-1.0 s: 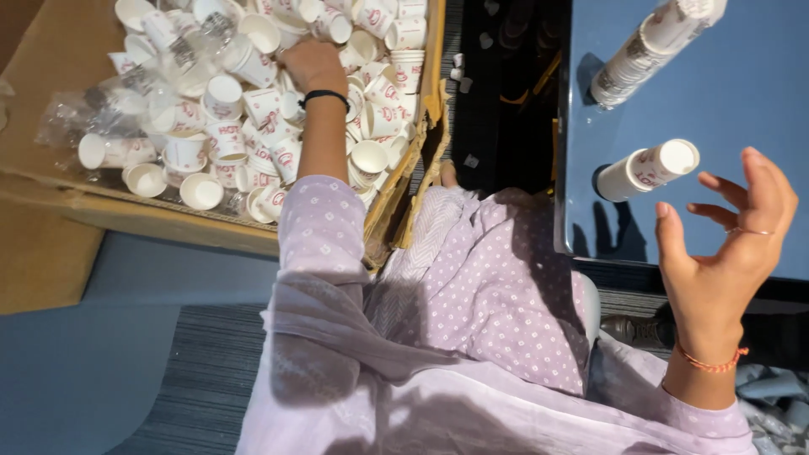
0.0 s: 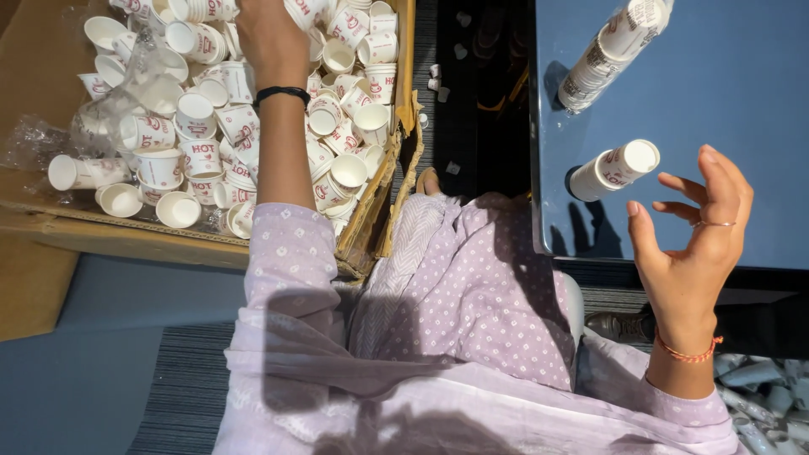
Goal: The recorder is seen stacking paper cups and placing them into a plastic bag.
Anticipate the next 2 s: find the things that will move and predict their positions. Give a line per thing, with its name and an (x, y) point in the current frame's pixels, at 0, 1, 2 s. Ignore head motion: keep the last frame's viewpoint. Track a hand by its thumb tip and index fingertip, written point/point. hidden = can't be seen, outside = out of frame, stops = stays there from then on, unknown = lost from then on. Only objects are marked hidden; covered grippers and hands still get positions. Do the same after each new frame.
stack of nested white paper cups: (298, 10) (572, 196) (571, 231)
short stack of white paper cups with red HOT print: hidden (639, 205) (656, 159)
left hand: (284, 23)/(279, 4) (566, 230)/(576, 185) (552, 254)/(575, 216)
right hand: (633, 204)/(697, 158) (624, 218)/(677, 192) (684, 186)/(686, 170)

